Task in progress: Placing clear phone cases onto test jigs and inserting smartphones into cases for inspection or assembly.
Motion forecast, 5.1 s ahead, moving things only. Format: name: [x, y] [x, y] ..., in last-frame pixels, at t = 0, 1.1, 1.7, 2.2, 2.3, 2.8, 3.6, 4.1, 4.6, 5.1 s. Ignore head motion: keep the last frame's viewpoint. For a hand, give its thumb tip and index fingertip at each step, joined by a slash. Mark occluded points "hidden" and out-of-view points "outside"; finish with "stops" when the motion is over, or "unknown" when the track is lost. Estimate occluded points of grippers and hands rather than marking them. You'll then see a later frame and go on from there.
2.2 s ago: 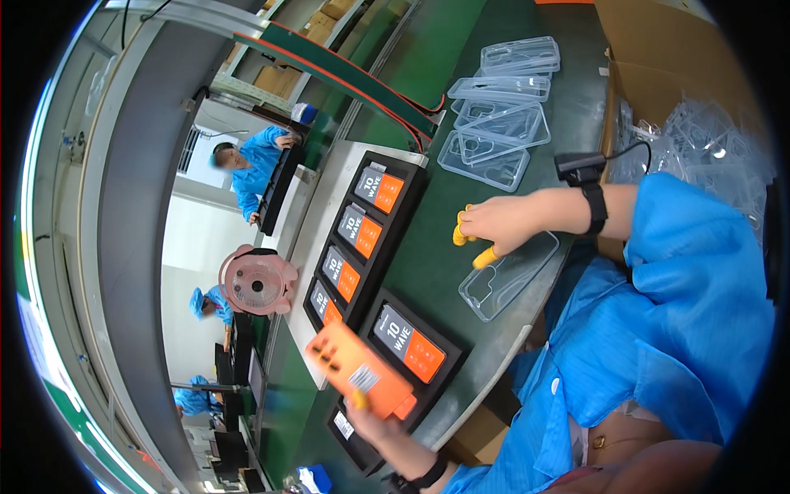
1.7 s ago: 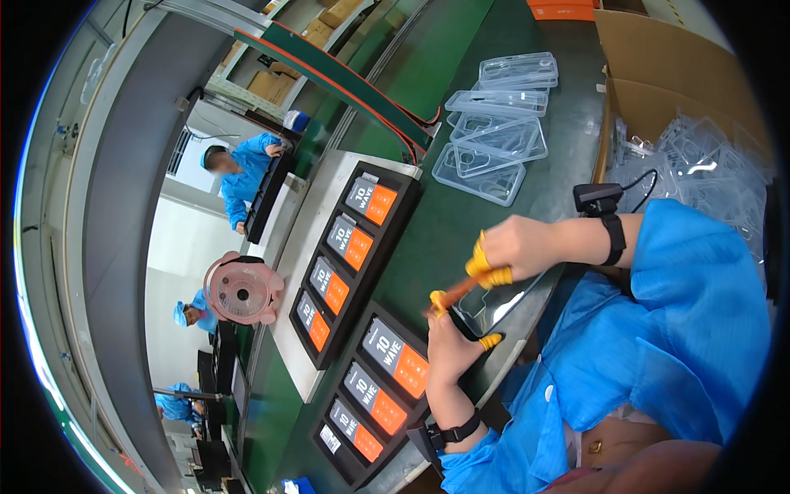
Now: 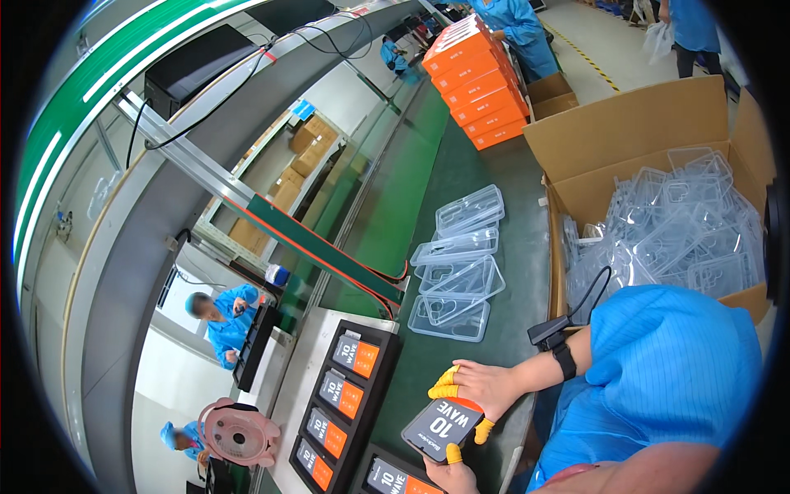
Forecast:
orange smartphone with 10 WAVE screen film: [447, 421] [446, 423] [446, 422] [449, 425] [444, 425] [448, 422] [451, 395] [409, 485] outside outside
clear phone case: [447, 424] [447, 425] [446, 424] [449, 426] [444, 426] [448, 423] [448, 396] [406, 487] outside outside
black foam phone tray: [393, 477] [393, 477] [393, 477] [393, 477] [393, 477] [393, 477] [393, 477] [393, 477] [393, 477] outside
left hand: [453, 443]/[427, 437] [446, 447]/[413, 447] [441, 450]/[419, 445] [441, 450]/[422, 444] [438, 449]/[421, 444] [432, 452]/[426, 445] [491, 418]/[479, 415] outside outside outside
right hand: [482, 438]/[434, 392] [456, 412]/[454, 389] [455, 414]/[456, 389] [458, 415]/[457, 388] [455, 416]/[453, 389] [460, 410]/[460, 385] [467, 392]/[455, 386] [480, 408]/[464, 415] [456, 430]/[457, 423] [442, 473]/[420, 448]

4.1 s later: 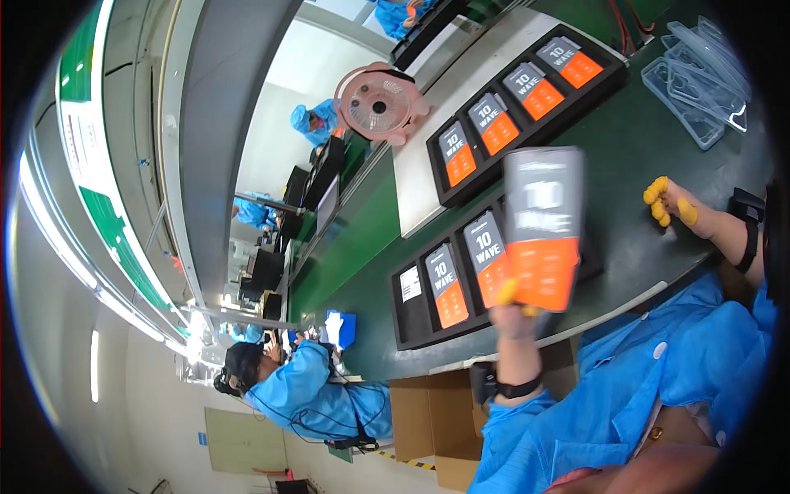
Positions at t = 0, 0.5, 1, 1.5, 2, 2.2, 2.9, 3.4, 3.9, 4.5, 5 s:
orange smartphone with 10 WAVE screen film: [542, 228] [399, 307] [404, 302] [396, 286] [443, 166] [442, 157] [445, 158] [447, 152] stops
clear phone case: [542, 228] [399, 307] [404, 302] hidden hidden hidden hidden hidden hidden hidden hidden
black foam phone tray: [481, 269] [481, 269] [475, 258] [497, 218] [508, 112] [506, 105] [509, 108] [511, 100] stops
left hand: [502, 285]/[523, 271] [384, 329]/[391, 323] [387, 333]/[388, 343] [375, 318]/[380, 312] [425, 194]/[428, 205] [411, 193]/[417, 191] [420, 205]/[426, 211] [529, 173]/[535, 165] [616, 173]/[661, 159] [542, 163]/[555, 163] [584, 174]/[581, 161]
right hand: [688, 205]/[653, 199] [638, 207]/[638, 201] [588, 240]/[584, 196] [607, 164]/[602, 122] [596, 53]/[598, 42] [592, 45]/[594, 36] [601, 56]/[607, 48] [625, 49]/[626, 38] [604, 62]/[590, 42] [611, 147]/[599, 121] [609, 218]/[579, 165]

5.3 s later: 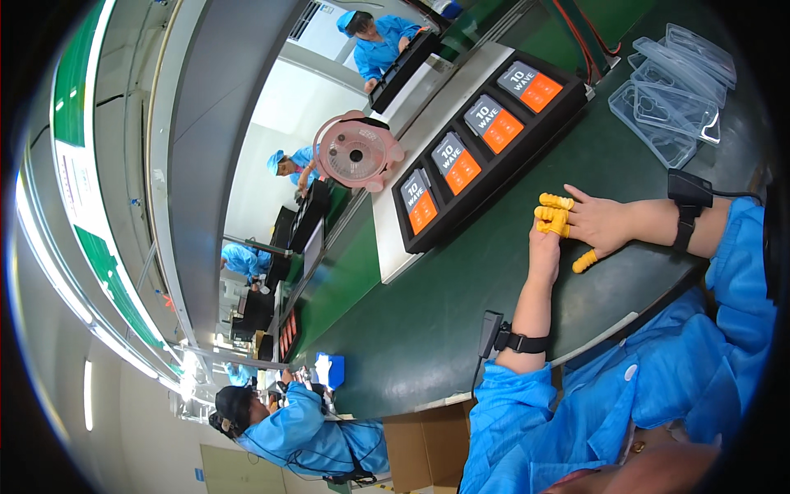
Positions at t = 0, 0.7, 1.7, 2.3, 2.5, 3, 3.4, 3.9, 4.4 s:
left hand: [557, 214]/[556, 201] [559, 216]/[554, 202] [503, 219]/[514, 213] [552, 227]/[545, 224] [550, 228]/[543, 225] [551, 232]/[546, 227] [548, 234]/[544, 229] [550, 231]/[543, 226] [546, 232]/[538, 231]
right hand: [574, 271]/[544, 228] [573, 271]/[545, 233] [573, 193]/[577, 177] [571, 197]/[574, 182] [573, 197]/[575, 182] [578, 197]/[579, 184] [576, 200]/[576, 185] [574, 201]/[574, 185] [578, 172]/[580, 155]

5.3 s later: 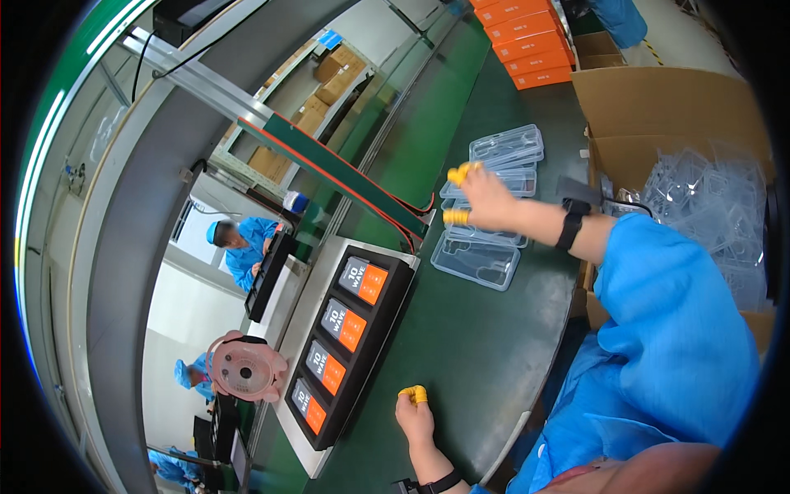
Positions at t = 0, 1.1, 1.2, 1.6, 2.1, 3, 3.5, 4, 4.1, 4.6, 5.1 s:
bunch of clear phone cases: [507, 147] [515, 161] [514, 161] [456, 131] [474, 232] [496, 212] [494, 203] stops
left hand: [419, 392]/[414, 393] [419, 388]/[414, 389] [419, 388]/[414, 387] [418, 390]/[413, 389] [419, 386]/[414, 385] [412, 384]/[409, 381] [417, 392]/[414, 390] [418, 394]/[414, 395] [393, 413]/[392, 410] [359, 441]/[361, 437] [366, 439]/[364, 439]
right hand: [453, 216]/[461, 176] [521, 158]/[531, 150] [520, 157]/[529, 153] [475, 135]/[476, 136] [464, 239]/[452, 207] [469, 266]/[460, 234] [415, 332]/[409, 318] [426, 319]/[426, 310] [434, 318]/[433, 309] [436, 319]/[432, 310] [434, 325]/[428, 317]

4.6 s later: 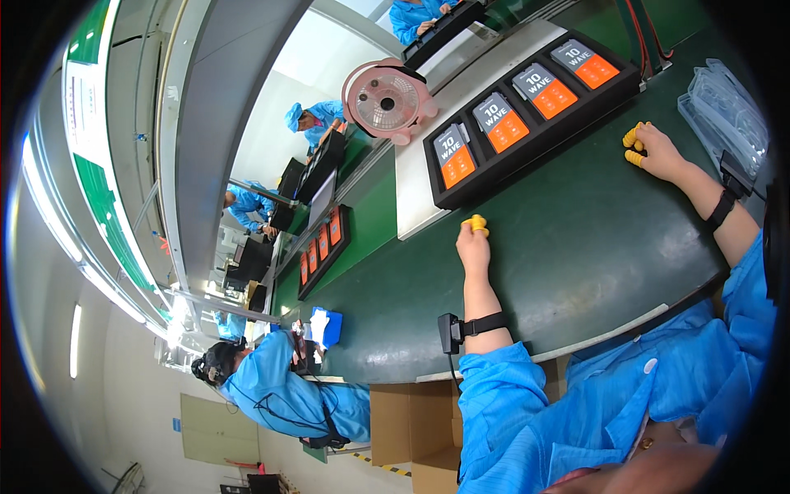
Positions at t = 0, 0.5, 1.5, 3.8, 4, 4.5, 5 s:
black foam phone tray: [323, 251] [323, 251] [323, 251] [323, 251] [336, 230] stops
left hand: [473, 225]/[474, 223] [481, 227]/[478, 226] [479, 228]/[476, 228] [381, 227]/[365, 226] [393, 215]/[373, 209] [400, 210]/[383, 207] [362, 233]/[357, 231]
right hand: [630, 155]/[631, 144] [627, 158]/[627, 146] [629, 160]/[628, 148] [635, 167]/[631, 160] [636, 165]/[633, 158] [638, 167]/[636, 158] [648, 169]/[647, 159]

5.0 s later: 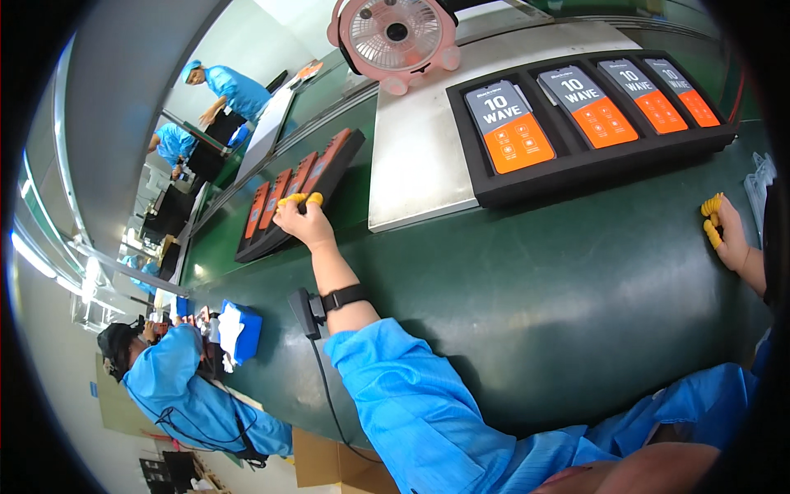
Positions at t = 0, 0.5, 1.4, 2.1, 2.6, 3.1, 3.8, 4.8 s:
black foam phone tray: [296, 198] [309, 344] [600, 410] [673, 344] stops
clear phone case: hidden hidden hidden hidden [737, 244] [719, 293] [748, 313] [747, 301]
orange smartphone with 10 WAVE screen film: [327, 161] [380, 275] [582, 337] [627, 264] [625, 259] [601, 259] [734, 273] [733, 295]
left hand: [311, 201]/[303, 197] [407, 333]/[388, 318] [537, 403]/[524, 410] [638, 330]/[614, 330] [615, 311]/[586, 302] [590, 281]/[570, 277] [692, 332]/[702, 262] [715, 351]/[698, 312]
right hand: [709, 227]/[711, 217] [704, 201]/[703, 190] [689, 234]/[689, 217] unknown

